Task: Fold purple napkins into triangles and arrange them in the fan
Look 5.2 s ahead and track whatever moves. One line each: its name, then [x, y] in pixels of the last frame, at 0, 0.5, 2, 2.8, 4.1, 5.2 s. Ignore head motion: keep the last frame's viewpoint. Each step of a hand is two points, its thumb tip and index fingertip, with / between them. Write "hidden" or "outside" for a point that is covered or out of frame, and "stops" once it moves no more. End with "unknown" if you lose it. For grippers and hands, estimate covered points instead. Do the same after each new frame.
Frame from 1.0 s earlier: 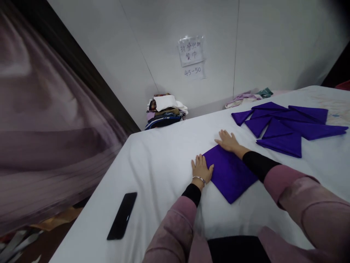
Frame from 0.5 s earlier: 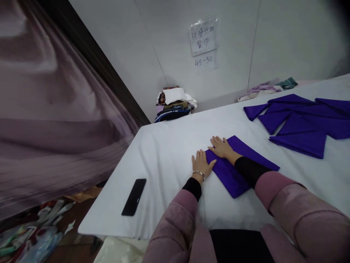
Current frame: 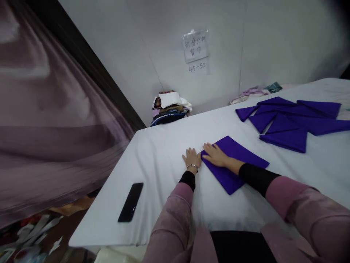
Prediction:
purple cloth napkin: [231, 162] [230, 161] [227, 167] [233, 180] [222, 170] [220, 170]
left hand: [199, 152]/[194, 149] [197, 152]/[192, 147] [212, 185]/[220, 184] [201, 204]/[215, 191] [201, 192]/[200, 179] [199, 192]/[198, 183]
right hand: [203, 156]/[202, 147] [225, 212]/[215, 185] [257, 185]/[241, 172] [259, 211]/[244, 204] [217, 155]/[216, 155] [215, 155]/[215, 151]

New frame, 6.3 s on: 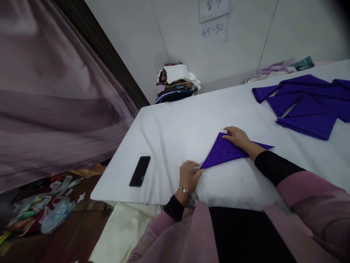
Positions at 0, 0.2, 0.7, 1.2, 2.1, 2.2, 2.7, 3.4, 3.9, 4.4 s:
purple cloth napkin: [227, 151] [227, 151] [226, 150] [227, 150] [227, 150] [227, 150] [231, 149] [232, 144] stops
left hand: [201, 169]/[199, 167] [203, 169]/[202, 169] [213, 152]/[214, 148] [221, 147]/[220, 140] [221, 148]/[220, 137] [221, 148]/[220, 137] [228, 147]/[226, 138] stops
right hand: [223, 136]/[222, 130] [223, 136]/[223, 131] [222, 136]/[224, 134] [225, 136]/[225, 135] [226, 133]/[225, 135] [225, 133]/[225, 135] [224, 133]/[223, 134] [233, 159]/[229, 140] [270, 138]/[264, 130] [266, 146]/[266, 146]

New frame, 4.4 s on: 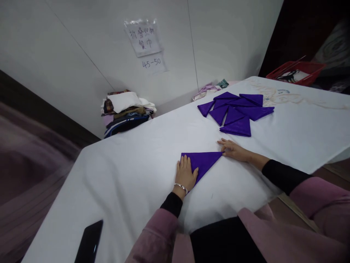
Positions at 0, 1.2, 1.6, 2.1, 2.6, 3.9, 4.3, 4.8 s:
purple cloth napkin: [199, 163] [197, 163] [197, 164] [198, 164] [197, 166] [195, 174] stops
right hand: [222, 155]/[222, 155] [222, 154]/[223, 155] [207, 166]/[201, 156] [217, 164]/[209, 151] [183, 176]/[177, 161] [185, 175]/[180, 161] [185, 175]/[180, 161] [187, 170]/[180, 162]

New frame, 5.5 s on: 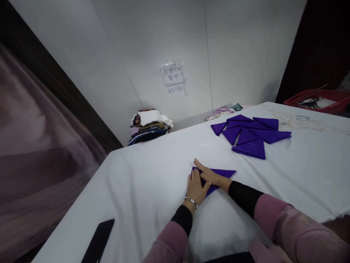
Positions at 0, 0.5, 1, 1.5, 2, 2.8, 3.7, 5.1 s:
purple cloth napkin: [208, 180] [206, 179] [207, 178] [207, 179] [207, 179] [202, 183] [218, 194] [218, 190]
left hand: [209, 181]/[198, 169] [210, 184]/[199, 172] [211, 183]/[199, 171] [211, 183]/[199, 171] [207, 181]/[199, 171] [189, 179]/[197, 173] [196, 203]/[199, 197] [200, 197]/[199, 199]
right hand: [198, 175]/[194, 160] [205, 177]/[200, 164] [222, 166]/[219, 156] [211, 176]/[206, 165] [208, 194]/[202, 176] [207, 189]/[199, 188] [223, 198]/[217, 196] [222, 173]/[225, 176]

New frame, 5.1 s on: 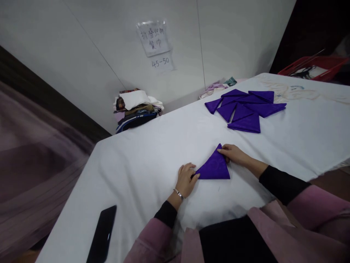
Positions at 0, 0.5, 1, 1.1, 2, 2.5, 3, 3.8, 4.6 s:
left hand: [198, 175]/[197, 177] [197, 173]/[196, 177] [196, 173]/[197, 176] [196, 173]/[196, 176] [196, 179]/[194, 175] [195, 179]/[196, 179] [200, 176]/[198, 176] [197, 173]/[198, 178] [229, 179]/[224, 161]
right hand: [218, 151]/[221, 153] [220, 150]/[222, 150] [221, 150]/[221, 147] [220, 150]/[221, 147] [220, 148]/[222, 146] [220, 148]/[221, 147] [220, 148]/[221, 147] [219, 146]/[217, 142] [218, 147]/[221, 142]

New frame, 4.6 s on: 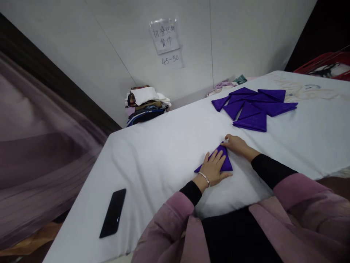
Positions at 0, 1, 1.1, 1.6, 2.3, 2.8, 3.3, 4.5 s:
left hand: [230, 173]/[226, 157] [234, 178]/[226, 158] [234, 178]/[226, 158] [234, 178]/[226, 157] [197, 177]/[195, 169] [196, 173]/[198, 173] [229, 177]/[218, 156] [240, 197]/[232, 172]
right hand: [222, 143]/[225, 139] [215, 153]/[208, 143] [214, 150]/[208, 141] [206, 157]/[202, 144] [210, 158]/[205, 148] [210, 159]/[205, 147] [213, 156]/[206, 147] [213, 154]/[207, 146]

